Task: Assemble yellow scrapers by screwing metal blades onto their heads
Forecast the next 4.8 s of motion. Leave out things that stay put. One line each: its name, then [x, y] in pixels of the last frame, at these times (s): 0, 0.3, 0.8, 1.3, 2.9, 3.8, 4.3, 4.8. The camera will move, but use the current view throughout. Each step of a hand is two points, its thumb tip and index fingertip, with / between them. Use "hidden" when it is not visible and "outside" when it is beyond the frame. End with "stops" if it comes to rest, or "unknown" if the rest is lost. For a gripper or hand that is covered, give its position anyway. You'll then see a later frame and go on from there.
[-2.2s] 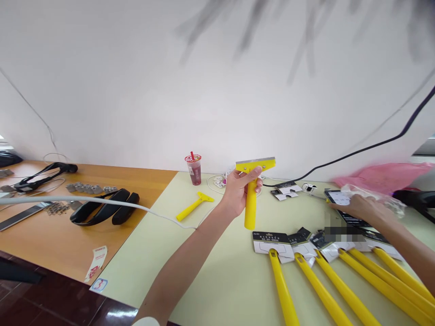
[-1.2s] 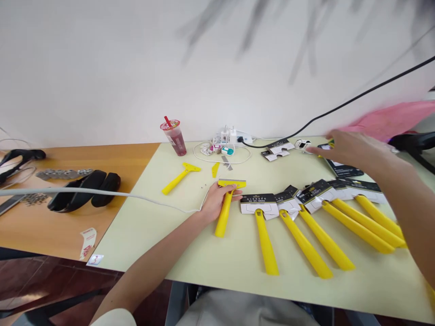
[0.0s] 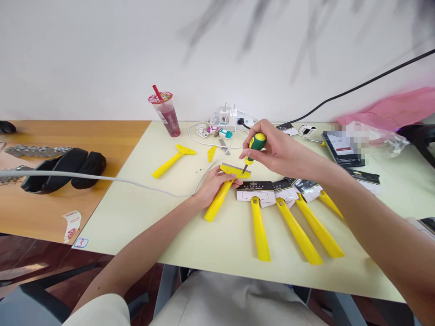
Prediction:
yellow scraper with fitted blade: [223, 190] [223, 190] [222, 191] [222, 191] [223, 190] [222, 189] [222, 190] [229, 178]
green and yellow screwdriver: [254, 149] [257, 152] [261, 150] [265, 148] [252, 165] [291, 141] [295, 121] [336, 129]
black and white packaging card: [287, 129] [287, 129] [287, 129] [287, 129] [287, 129] [287, 129] [284, 129] [325, 146]
left hand: [239, 174]/[233, 170] [239, 174]/[234, 169] [239, 175]/[234, 170] [238, 175]/[234, 171] [239, 173]/[233, 169] [235, 169]/[234, 170] [235, 168]/[234, 171] [236, 152]/[235, 154]
right hand: [240, 155]/[250, 145] [245, 157]/[255, 146] [251, 153]/[257, 141] [256, 146]/[262, 138] [248, 173]/[242, 159] [285, 143]/[289, 143] [280, 130]/[292, 128] [308, 149]/[328, 144]

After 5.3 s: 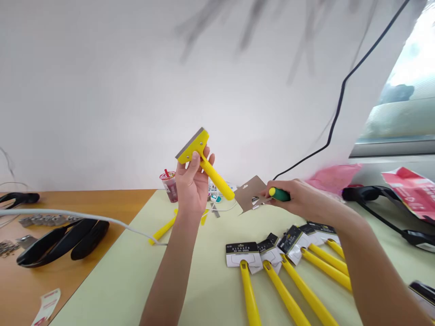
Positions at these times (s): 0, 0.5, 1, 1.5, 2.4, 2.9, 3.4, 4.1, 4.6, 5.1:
yellow scraper with fitted blade: [205, 164] [229, 179] [217, 182] [224, 190] [216, 193] [203, 189] [193, 191] [208, 185] [219, 180] [243, 195]
green and yellow screwdriver: [279, 194] [271, 196] [283, 188] [292, 181] [266, 185] [257, 174] [265, 203] [261, 196] [275, 186] [273, 183]
black and white packaging card: [251, 194] [242, 198] [258, 193] [269, 189] [254, 187] [266, 213] [265, 222] [236, 197] [243, 195] [238, 187]
left hand: [200, 149]/[196, 143] [226, 164]/[215, 163] [219, 162]/[204, 162] [231, 168]/[219, 169] [231, 174]/[221, 172] [223, 172]/[215, 171] [216, 168]/[207, 166] [213, 164]/[205, 170] [210, 167]/[206, 161] [238, 175]/[235, 178]
right hand: [264, 198]/[270, 199] [256, 204]/[260, 204] unknown

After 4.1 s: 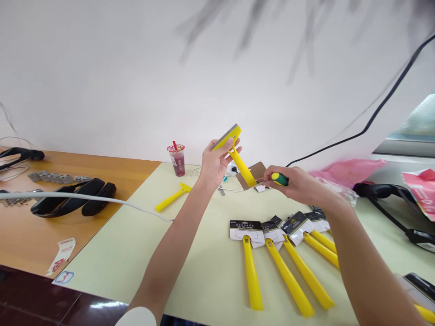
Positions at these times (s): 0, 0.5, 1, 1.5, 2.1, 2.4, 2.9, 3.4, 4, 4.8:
yellow scraper with fitted blade: [236, 157] [244, 155] [274, 173] [268, 188] [263, 177] [257, 189] [250, 213] [235, 258] [242, 272] [242, 272]
green and yellow screwdriver: [280, 179] [301, 169] [300, 166] [295, 169] [303, 170] [291, 175] [278, 184] [320, 173] [264, 196] [262, 197]
black and white packaging card: [252, 177] [264, 175] [264, 164] [259, 168] [268, 159] [265, 170] [264, 188] [242, 227] [243, 241] [243, 241]
yellow scraper handle: [173, 197] [173, 197] [173, 197] [173, 197] [173, 197] [173, 197] [173, 197] [173, 197] [180, 202] [190, 198]
left hand: [234, 138]/[223, 144] [228, 141]/[224, 134] [263, 152]/[256, 157] [259, 159]/[251, 169] [262, 163]/[263, 150] [260, 169]/[261, 160] [256, 185]/[254, 180] [241, 221]/[240, 219] [195, 195]/[196, 187] [188, 190]/[190, 186]
right hand: [263, 183]/[268, 184] [274, 172]/[280, 169] [275, 164]/[280, 163] [268, 163]/[273, 164] [274, 166]/[280, 163] [265, 174]/[264, 165] [256, 189]/[259, 189] [293, 177]/[295, 178] [251, 204]/[256, 205] [247, 206]/[252, 205]

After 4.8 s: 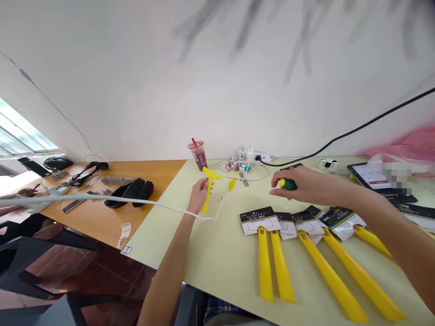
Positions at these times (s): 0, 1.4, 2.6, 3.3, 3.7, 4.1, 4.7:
green and yellow screwdriver: [287, 184] [291, 177] [301, 185] [301, 181] [289, 186] [299, 203] [299, 207]
metal blade: [243, 179] hidden [256, 195] [251, 172] [255, 169] [269, 182] [281, 196]
left hand: [209, 182]/[212, 178] [271, 145]/[275, 139] [254, 205]/[255, 201] [252, 172]/[248, 177] [252, 175]/[250, 170] [267, 187]/[262, 178] [280, 202]/[276, 191]
right hand: [268, 194]/[276, 193] [260, 179]/[261, 179] [292, 198]/[296, 193] [291, 194]/[296, 190] [274, 197]/[282, 194] [276, 209]/[278, 207] [275, 203]/[277, 209]

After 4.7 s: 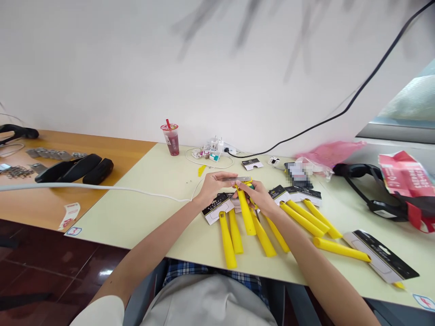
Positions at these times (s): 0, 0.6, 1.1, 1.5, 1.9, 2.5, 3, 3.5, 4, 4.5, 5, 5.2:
green and yellow screwdriver: [250, 187] [251, 187] [254, 186] [265, 185] [259, 172] [250, 150] [252, 151] [255, 148] [258, 149] [247, 153] stops
yellow scraper handle: [243, 203] [249, 206] [252, 204] [257, 201] [259, 190] [249, 166] [250, 167] [252, 163] [258, 164] [250, 169] [254, 173] [255, 174]
metal blade: [239, 179] [241, 179] [241, 179] [251, 175] [246, 167] [238, 145] [240, 147] [243, 143] [245, 143] [234, 151] [244, 147] [245, 146]
small yellow clamp plate: [201, 170] [201, 170] [201, 170] [205, 172] [203, 166] [208, 165] [236, 135] [238, 130] [227, 127] [235, 142] [235, 147] [237, 146]
left hand: [238, 183]/[237, 176] [240, 181]/[237, 176] [233, 172]/[236, 174] [209, 173]/[211, 171] [200, 169]/[201, 168] [204, 165]/[205, 168] [239, 138]/[239, 140] [236, 132]/[239, 137] [235, 128]/[236, 137] [242, 141]/[233, 157] [245, 149]/[239, 160] [247, 145]/[244, 157]
right hand: [234, 184]/[235, 190] [235, 183]/[238, 192] [239, 182]/[243, 197] [248, 176]/[251, 195] [243, 167]/[248, 180] [235, 146]/[241, 161] [239, 145]/[239, 159] [242, 141]/[243, 157] [243, 141]/[245, 159] [231, 151]/[240, 168] [234, 155]/[239, 166] [235, 155]/[239, 166]

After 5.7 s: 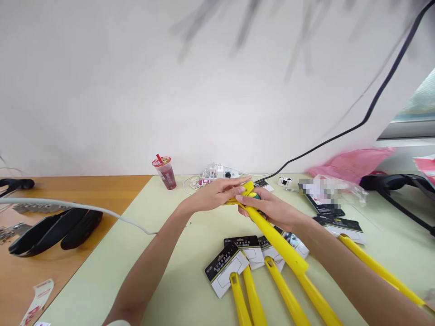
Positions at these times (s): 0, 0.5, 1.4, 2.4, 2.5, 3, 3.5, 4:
yellow scraper handle: [266, 226] [261, 226] [264, 228] [259, 222] [259, 222] [257, 219] [256, 221] [256, 225]
metal blade: hidden hidden [233, 194] [245, 181] [245, 180] [249, 177] [244, 181] [233, 194]
small yellow clamp plate: [240, 192] [237, 192] [236, 201] [244, 189] [244, 188] [246, 186] [243, 189] [235, 200]
left hand: [247, 189]/[254, 180] [246, 184]/[246, 188] [243, 188]/[239, 194] [239, 189]/[239, 184] [238, 185]/[239, 183] [238, 180]/[235, 182] [235, 185]/[231, 188] [206, 208]/[205, 209]
right hand: [235, 199]/[246, 213] [234, 204]/[244, 214] [238, 212]/[248, 221] [237, 193]/[247, 210] [238, 193]/[247, 209] [240, 190]/[246, 206] [238, 194]/[245, 210] [230, 203]/[243, 217]

